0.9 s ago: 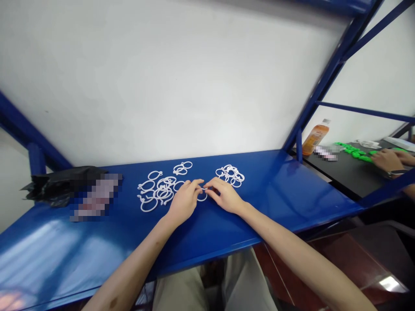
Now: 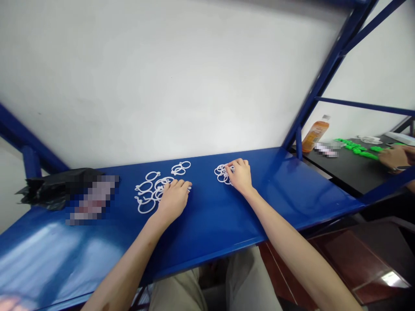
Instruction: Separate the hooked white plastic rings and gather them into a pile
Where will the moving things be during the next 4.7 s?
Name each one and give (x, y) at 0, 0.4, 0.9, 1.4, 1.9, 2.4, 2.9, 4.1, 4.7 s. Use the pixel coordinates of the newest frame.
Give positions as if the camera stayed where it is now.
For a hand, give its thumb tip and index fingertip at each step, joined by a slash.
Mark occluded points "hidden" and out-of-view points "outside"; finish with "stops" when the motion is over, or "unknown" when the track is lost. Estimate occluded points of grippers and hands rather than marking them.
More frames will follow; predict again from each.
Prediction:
white plastic ring: (185, 187) (193, 188) (201, 190) (203, 192) (202, 191) (231, 170) (231, 169) hidden hidden
white plastic ring: hidden hidden hidden hidden hidden hidden (167, 183) (201, 188) (203, 186)
left hand: (187, 190)/(191, 186) (196, 188)/(199, 183) (200, 185)/(199, 186) (201, 190)/(202, 193) (201, 188)/(201, 179) (179, 184)/(179, 178) (164, 187)/(171, 180) (200, 188)/(201, 186) (194, 186)/(196, 184)
right hand: (226, 166)/(227, 167) (212, 183)/(209, 179) (204, 188)/(203, 189) (206, 191)/(205, 195) (204, 190)/(198, 186) (230, 164)/(232, 166) (232, 165)/(233, 168) (205, 191)/(204, 190) (204, 188)/(206, 184)

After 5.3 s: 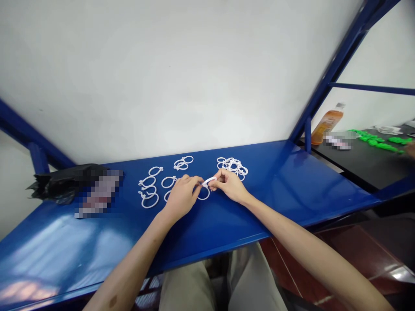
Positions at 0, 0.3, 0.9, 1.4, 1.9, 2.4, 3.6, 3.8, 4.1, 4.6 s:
white plastic ring: (209, 181) (214, 186) (202, 179) (204, 187) (229, 167) (229, 165) hidden hidden hidden hidden
left hand: (200, 185)/(203, 185) (200, 180)/(202, 187) (198, 176)/(197, 174) (200, 184)/(202, 187) (205, 187)/(199, 177) (208, 193)/(205, 184) (205, 187)/(206, 184) (203, 189)/(207, 188) (205, 192)/(207, 191) (205, 192)/(208, 189)
right hand: (208, 183)/(215, 181) (209, 181)/(215, 181) (210, 180)/(209, 172) (208, 187)/(206, 189) (227, 166)/(225, 166) (228, 161)/(228, 162) (209, 183)/(210, 186) (210, 185)/(210, 188) stops

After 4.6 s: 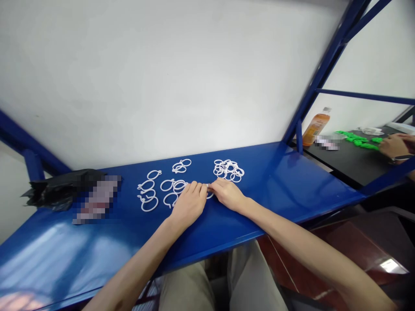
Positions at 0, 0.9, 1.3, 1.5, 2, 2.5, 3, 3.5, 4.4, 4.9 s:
white plastic ring: (208, 192) (205, 191) (230, 165) (231, 167) hidden hidden hidden hidden hidden hidden
white plastic ring: (179, 185) (179, 185) (184, 185) (185, 184) (190, 180) (207, 185) (206, 186) (208, 183) (218, 172) hidden
white plastic ring: (180, 188) (180, 188) (183, 186) (184, 185) (188, 183) (205, 188) (204, 190) (192, 191) stops
left hand: (204, 194)/(206, 191) (203, 186)/(204, 188) (188, 187)/(186, 182) (187, 186)/(187, 184) (186, 177)/(188, 174) (203, 185)/(204, 181) (200, 184)/(204, 182) (185, 187)/(195, 180) (193, 183)/(197, 175) (187, 186)/(186, 188)
right hand: (209, 189)/(209, 192) (205, 188)/(206, 189) (234, 162)/(231, 161) (234, 164)/(232, 162) (220, 171)/(218, 170) (208, 183)/(207, 184) (206, 188)/(210, 187) (208, 183)/(213, 183) (216, 176)/(215, 177) (228, 171)/(224, 172)

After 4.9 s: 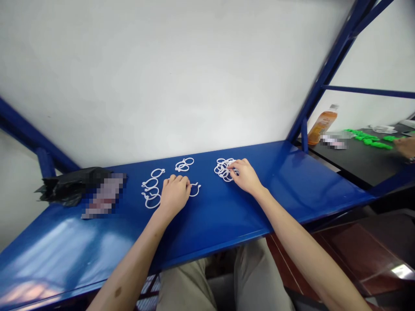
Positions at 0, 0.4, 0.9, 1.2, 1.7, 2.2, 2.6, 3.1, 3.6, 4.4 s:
white plastic ring: (194, 190) (204, 187) (207, 188) (208, 190) (207, 192) (208, 193) (207, 196) (215, 177) (225, 177) hidden
white plastic ring: (181, 165) (181, 165) (181, 165) (181, 165) (181, 165) (181, 165) (181, 165) (181, 165) (181, 165) (194, 183)
white plastic ring: (184, 168) (184, 168) (184, 168) (184, 168) (184, 168) (184, 168) (184, 168) (184, 168) (184, 168) (190, 175)
left hand: (189, 184)/(189, 186) (198, 183)/(195, 187) (203, 186)/(203, 190) (202, 188)/(204, 194) (199, 189)/(201, 197) (199, 191)/(201, 200) (205, 183)/(205, 189) (196, 177)/(195, 175) (184, 177)/(182, 175) (190, 173)/(191, 167)
right hand: (231, 170)/(227, 170) (208, 188)/(207, 185) (209, 184)/(208, 186) (209, 187)/(208, 190) (208, 190)/(209, 194) (209, 191)/(209, 197) (207, 190)/(207, 194) (217, 174)/(213, 174) (224, 169)/(222, 169) (212, 180)/(209, 174)

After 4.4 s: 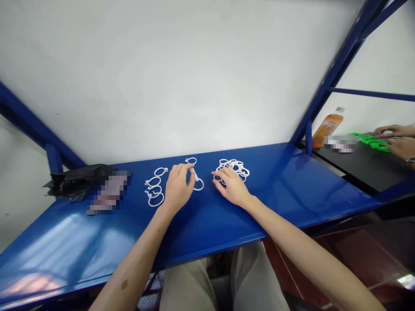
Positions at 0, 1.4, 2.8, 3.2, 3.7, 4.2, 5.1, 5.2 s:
white plastic ring: (197, 183) (215, 187) (210, 193) (212, 193) (209, 187) (222, 168) hidden hidden
white plastic ring: (193, 175) (200, 180) (189, 180) stops
white plastic ring: (191, 161) (191, 161) (191, 161) (191, 161) (191, 161) (191, 161) (191, 168) (193, 173)
left hand: (193, 173)/(194, 168) (196, 177)/(198, 177) (204, 185)/(206, 190) (208, 188)/(206, 192) (208, 184)/(206, 188) (202, 184)/(201, 187) (191, 178)/(192, 182) (188, 176)/(189, 179)
right hand: (214, 181)/(211, 175) (219, 181)/(220, 190) (211, 188)/(205, 188) (211, 188)/(205, 188) (210, 189)/(203, 183) (221, 165)/(219, 165) (191, 172)/(191, 172) (191, 177)/(193, 178)

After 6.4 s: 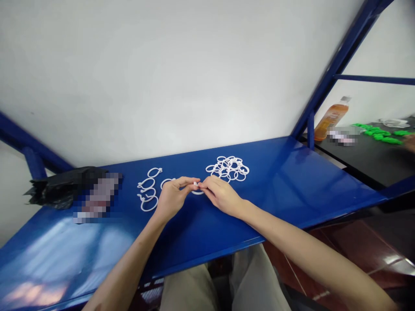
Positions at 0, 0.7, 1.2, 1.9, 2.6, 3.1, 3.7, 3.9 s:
white plastic ring: hidden hidden (185, 186) (192, 179) (201, 185) (197, 180) (198, 188) (198, 188)
white plastic ring: (198, 188) (197, 187) (226, 161) (223, 165) hidden hidden hidden hidden
left hand: (199, 184)/(199, 181) (195, 181)/(200, 181) (190, 182)/(185, 180) (195, 181)/(195, 176) (197, 179)/(198, 182) (191, 175)/(194, 176) (196, 184)/(198, 187) (196, 184)/(199, 187)
right hand: (202, 189)/(199, 191) (208, 183)/(200, 182) (223, 159)/(222, 159) (219, 165)/(216, 164) (202, 180)/(201, 176) (202, 180)/(202, 179) (205, 187)/(202, 190) (203, 186)/(203, 189)

